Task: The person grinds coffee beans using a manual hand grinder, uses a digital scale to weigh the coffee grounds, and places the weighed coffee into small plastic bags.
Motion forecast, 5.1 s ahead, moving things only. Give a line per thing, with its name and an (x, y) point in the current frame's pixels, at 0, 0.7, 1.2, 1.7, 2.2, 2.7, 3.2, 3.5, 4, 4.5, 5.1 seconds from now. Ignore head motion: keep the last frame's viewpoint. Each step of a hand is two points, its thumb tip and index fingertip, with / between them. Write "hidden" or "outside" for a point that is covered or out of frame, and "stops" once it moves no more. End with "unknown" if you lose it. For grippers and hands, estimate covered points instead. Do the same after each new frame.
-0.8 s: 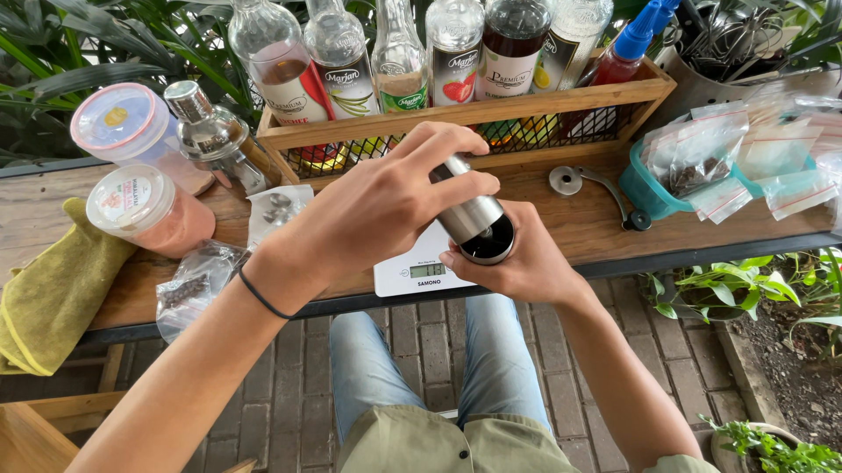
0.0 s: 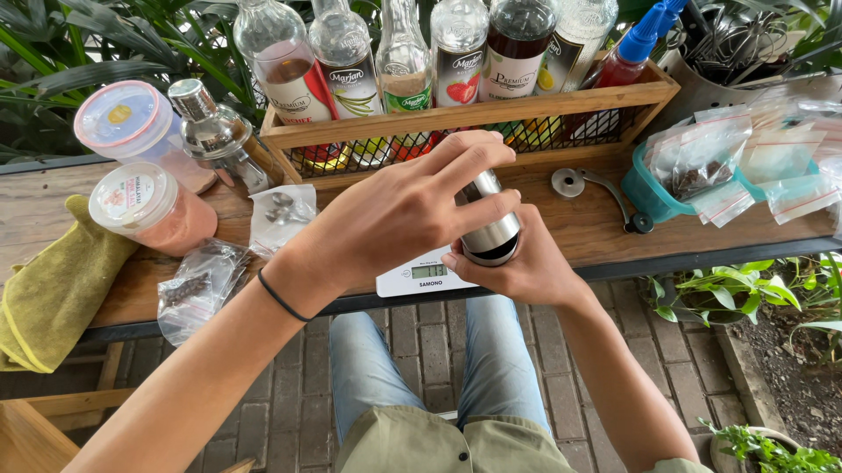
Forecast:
steel grinder catch cup: (484, 217) (479, 202) (484, 199) (488, 201) (478, 188) (477, 200) (488, 220) (467, 195) (465, 252) (487, 277) (489, 265)
steel hand grinder body: (492, 251) (494, 244) (493, 244) (497, 246) (497, 242) (494, 244) (493, 253) (493, 242) (553, 211) (513, 229) (512, 226)
left hand: (452, 187)/(496, 193) (438, 178)/(501, 183) (469, 181)/(509, 181) (498, 193)/(522, 181) (471, 181)/(505, 164) (478, 194)/(512, 178) (489, 209)/(527, 204) (466, 187)/(498, 171) (484, 280)/(481, 227) (512, 302)/(503, 282) (537, 272)/(531, 224)
right hand: (443, 256)/(469, 255) (446, 256)/(462, 255) (444, 256)/(462, 252) (446, 254)/(467, 253) (446, 258)/(466, 254) (444, 261)/(468, 258) (447, 264)/(464, 255) (443, 262)/(464, 258) (497, 214)/(512, 212) (482, 253)/(485, 239) (461, 245)/(475, 243)

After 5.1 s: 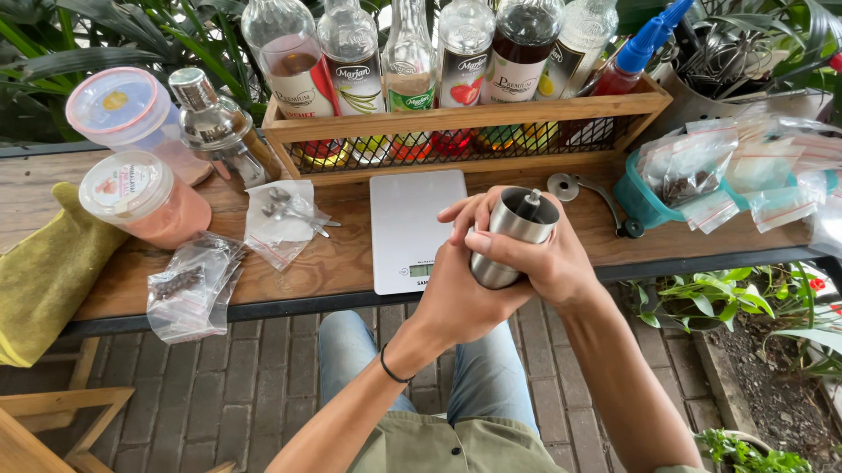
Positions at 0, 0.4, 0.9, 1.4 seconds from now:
steel grinder catch cup: (492, 265) (434, 280) (417, 262) (454, 290)
steel hand grinder body: (517, 227) (461, 251) (443, 231) (493, 262)
round steel grinder lid: (562, 185) (556, 192) (551, 198) (520, 240)
left hand: (540, 273)/(533, 227) (480, 289)/(462, 257) (458, 265)/(439, 244) (501, 303)/(497, 266)
right hand: (469, 244)/(481, 242) (535, 192)/(516, 159) (538, 204)/(554, 186) (535, 267)/(508, 224)

